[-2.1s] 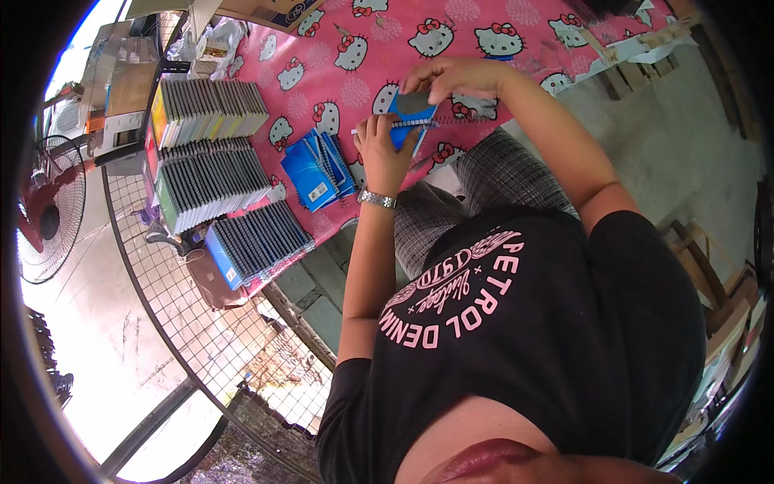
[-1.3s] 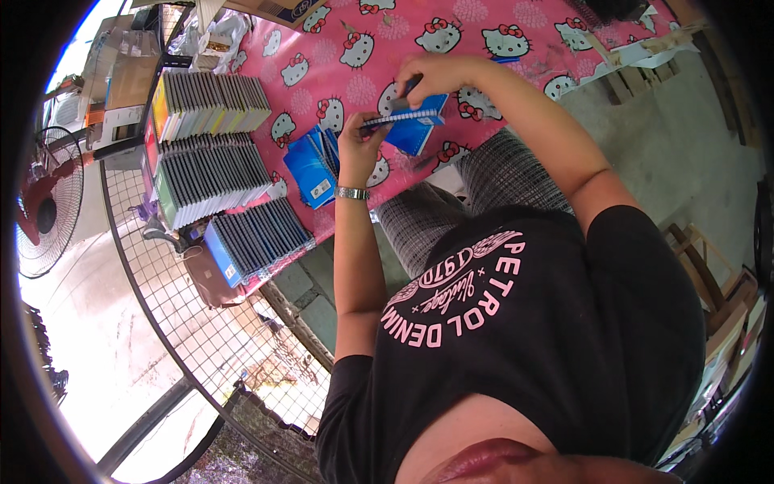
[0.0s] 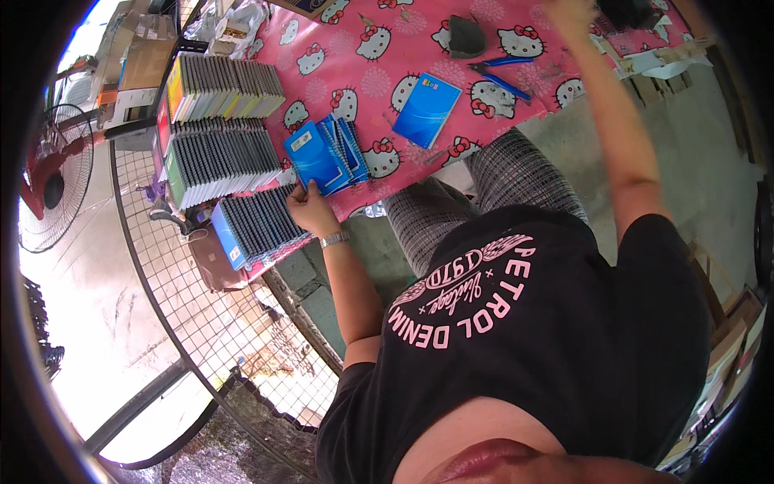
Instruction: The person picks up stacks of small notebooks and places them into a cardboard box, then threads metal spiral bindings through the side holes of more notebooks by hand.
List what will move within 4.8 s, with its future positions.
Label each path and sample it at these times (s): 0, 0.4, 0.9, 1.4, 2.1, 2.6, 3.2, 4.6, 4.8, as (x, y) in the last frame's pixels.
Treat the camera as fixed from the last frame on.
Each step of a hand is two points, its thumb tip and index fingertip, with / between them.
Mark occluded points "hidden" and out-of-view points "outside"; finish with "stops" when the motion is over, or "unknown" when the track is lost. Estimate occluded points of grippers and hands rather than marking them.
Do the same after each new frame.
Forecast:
dark green rubber pad: (464, 38) (464, 38) (464, 38) (464, 38) (464, 38) (464, 38) (450, 105) (417, 101) (449, 37)
small blue notebook: (426, 110) (446, 104) (467, 121) (419, 125) (417, 134) (416, 134) (414, 129) (385, 137) (381, 127)
black metal spiral coil: hidden hidden (550, 67) (474, 107) (452, 119) (450, 126) (442, 128) (424, 122) (420, 105)
left hand: (307, 180)/(303, 186) (436, 109)/(413, 91) (450, 137)/(448, 116) (436, 126)/(438, 110) (434, 128)/(431, 116) (441, 134)/(433, 118) (438, 142)/(422, 127) (411, 132)/(400, 125) (402, 122)/(397, 120)
right hand: outside (600, 9)/outside (544, 59)/(532, 47) (470, 115)/(456, 97) (457, 119)/(445, 111) (450, 128)/(440, 108) (464, 123)/(441, 114) (435, 105)/(419, 98) (450, 54)/(442, 30)

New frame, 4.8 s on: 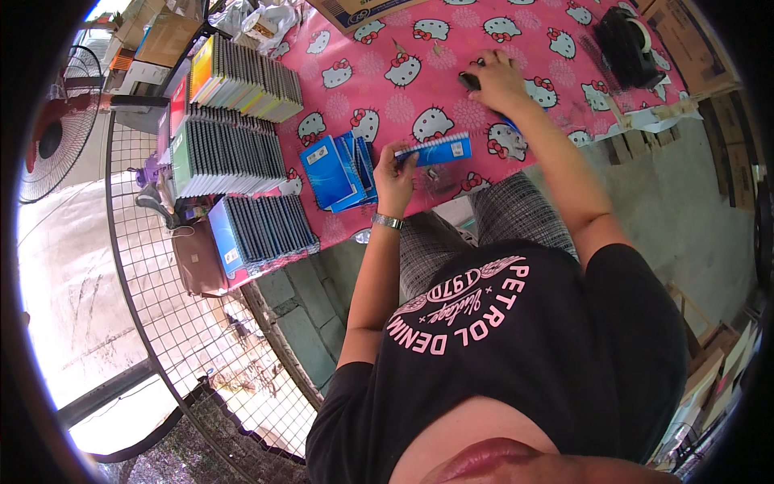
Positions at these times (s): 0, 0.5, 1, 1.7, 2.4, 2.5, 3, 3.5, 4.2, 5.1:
dark green rubber pad: (469, 81) (487, 76) stops
small blue notebook: (434, 151) (427, 157) (400, 134) (332, 174) (298, 148) (230, 139) (171, 167) (147, 190) (212, 222) hidden
small pile of blue spiral notebooks: (348, 171) (348, 171) (348, 171) (347, 175) (302, 152) (230, 133) (161, 158) (153, 182) (233, 213) hidden
open pocket memo cardboard box: (360, 8) (360, 8) (360, 8) (360, 8) (360, 8) (360, 8) (360, 8) (360, 8) (360, 8) outside
black metal spiral coil: (433, 142) (413, 154) (396, 134) (335, 153) hidden hidden hidden hidden hidden hidden
left hand: (414, 156)/(409, 154) (415, 154)/(410, 152) (392, 165)/(387, 161) (308, 143)/(285, 129) (286, 149)/(271, 142) (216, 151)/(193, 139) (138, 169)/(129, 156) (135, 189)/(137, 174) (198, 208)/(215, 221) outside
right hand: (465, 97)/(461, 73) (427, 150)/(425, 141) (396, 170)/(399, 164) (340, 172)/(342, 148) (299, 149)/(302, 127) (226, 151)/(232, 94) (167, 181)/(152, 106) (149, 203)/(131, 142) (161, 199)/(174, 171) outside

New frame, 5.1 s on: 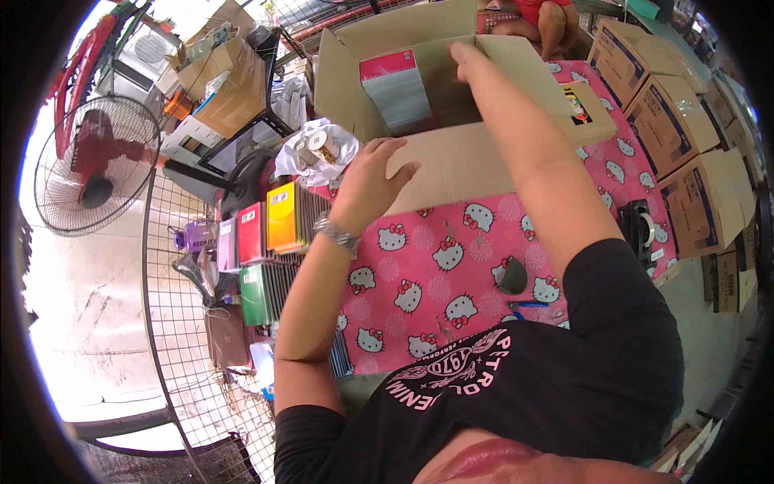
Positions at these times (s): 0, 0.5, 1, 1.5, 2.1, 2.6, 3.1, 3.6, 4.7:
open pocket memo cardboard box: (435, 109) (425, 114) (421, 124) (421, 123) (426, 129) stops
stack of unbound pink notebooks: (397, 91) (393, 103) (387, 106) (388, 105) (389, 95) (392, 98) (390, 94) (396, 90) (520, 218)
left hand: (412, 172)/(397, 141) (421, 174)/(407, 157) (420, 182)/(410, 162) (429, 170)/(420, 149) (393, 86)/(365, 79) (397, 88)/(371, 81) (405, 98)/(384, 75) (405, 100)/(390, 72) (514, 174)/(537, 78)
right hand: (442, 46)/(444, 55) (415, 96)/(416, 105) (414, 105)/(411, 114) (415, 105)/(411, 115) (415, 104)/(411, 115) (419, 100)/(413, 111) (419, 106)/(411, 118) (420, 107)/(411, 117) (533, 137)/(489, 138)

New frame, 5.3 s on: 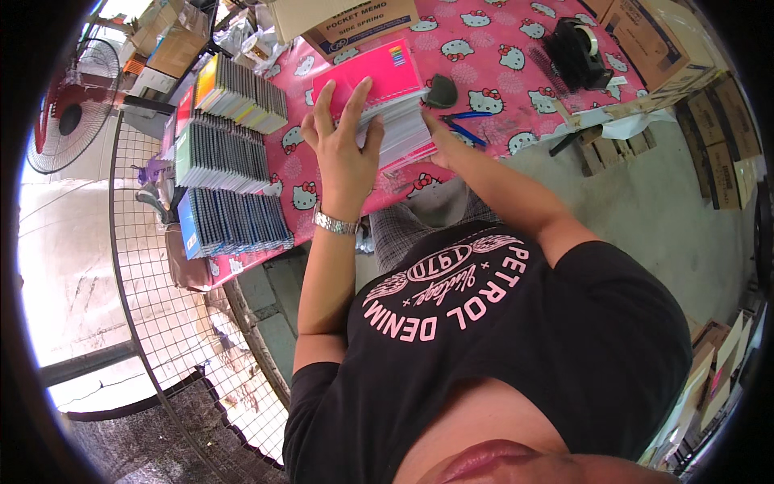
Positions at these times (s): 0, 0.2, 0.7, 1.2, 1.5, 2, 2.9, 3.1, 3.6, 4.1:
dark green rubber pad: (440, 92) (440, 92) (440, 92) (440, 92) (440, 92) (440, 92) (453, 83) (417, 10) (432, 11) (403, 32)
stack of unbound pink notebooks: (379, 106) (371, 110) (401, 108) (393, 120) stops
small pink notebook: hidden hidden (390, 78) (388, 77) (371, 66) (358, 67) (365, 61) (359, 78) (375, 69) (387, 75)
black metal spiral coil: hidden hidden hidden hidden hidden (420, 47) (464, 75) (452, 55) (453, 71) (430, 58)
left hand: (376, 120)/(367, 81) (359, 121)/(347, 88) (382, 121)/(379, 86) (363, 69)/(365, 52) (367, 64)/(362, 47) (388, 61)/(371, 51) (402, 59)/(383, 44) (382, 80)/(354, 67) (402, 71)/(373, 49) (381, 73)/(353, 53)
right hand: (423, 104)/(400, 118) (414, 109)/(401, 126) (533, 63)/(537, 63) (552, 44)/(552, 36) (485, 36)/(470, 27) (419, 56)/(392, 39) (449, 93)/(450, 82) (431, 28)/(400, 23) (428, 32)/(395, 31) (406, 33)/(371, 31)

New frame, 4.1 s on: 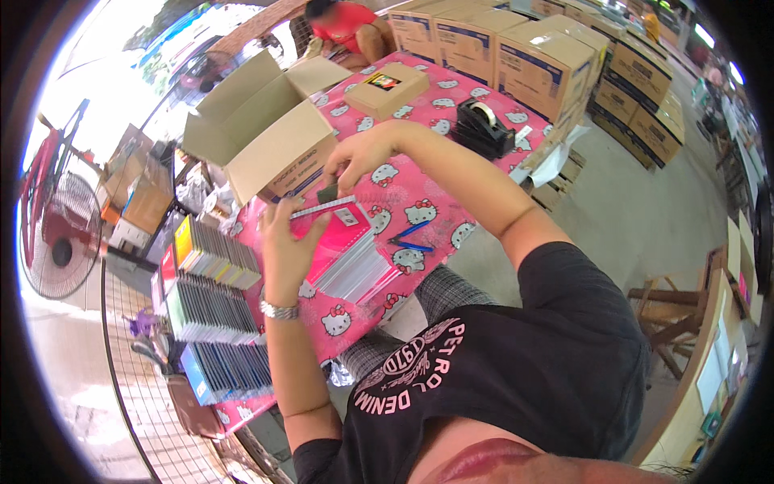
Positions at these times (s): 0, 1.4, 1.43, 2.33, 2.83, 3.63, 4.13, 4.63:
dark green rubber pad: (328, 192) (392, 213) stops
small pink notebook: (329, 224) (295, 213) (294, 215) (305, 323) hidden hidden hidden hidden
small pink notebook: hidden hidden hidden (336, 244) (340, 230) (318, 220) (317, 216) (322, 231)
black metal spiral coil: (357, 200) (290, 207) (289, 207) hidden hidden hidden hidden hidden
black metal spiral coil: hidden hidden hidden hidden hidden (351, 191) (356, 195) (373, 193)
left hand: (324, 224)/(299, 212) (294, 222)/(289, 214) (293, 222)/(287, 215) (292, 331)/(283, 334) (350, 251)/(344, 232) (328, 214)/(321, 210) (333, 211)/(322, 198) (328, 221)/(321, 211)
right hand: (331, 189)/(307, 191) (298, 215)/(297, 205) (296, 219)/(296, 210) (453, 174)/(457, 163) (456, 156)/(456, 146) (353, 194)/(338, 187) (355, 194)/(335, 186) (369, 202)/(368, 187)

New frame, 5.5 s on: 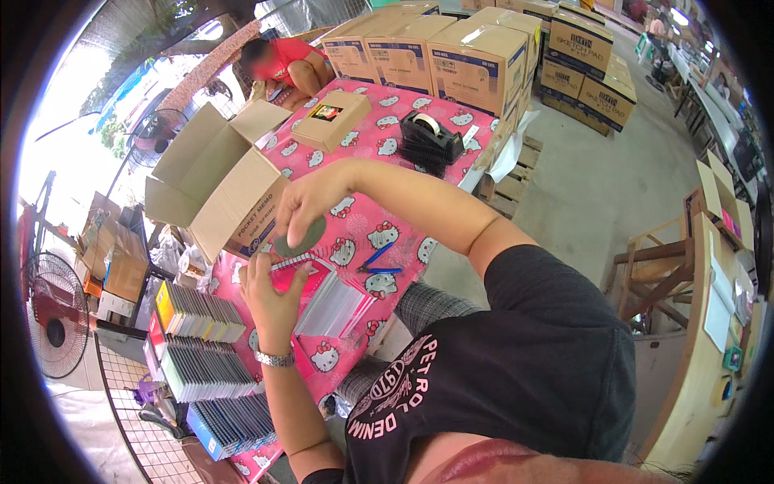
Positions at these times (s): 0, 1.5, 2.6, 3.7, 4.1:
dark green rubber pad: (300, 236) (349, 256) stops
small pink notebook: (290, 275) (290, 260) (238, 331) hidden hidden
small pink notebook: hidden (289, 300) (289, 300) (266, 285) (266, 286)
black metal spiral coil: (302, 255) (270, 252) (231, 337) hidden hidden
left hand: (307, 269)/(278, 262) (258, 286)/(254, 283) (222, 344)/(219, 331) (286, 266)/(281, 255) (293, 262)/(285, 257)
right hand: (297, 251)/(291, 247) (343, 206)/(349, 183) (316, 187)/(311, 173) (310, 234)/(292, 232) (314, 239)/(294, 240)

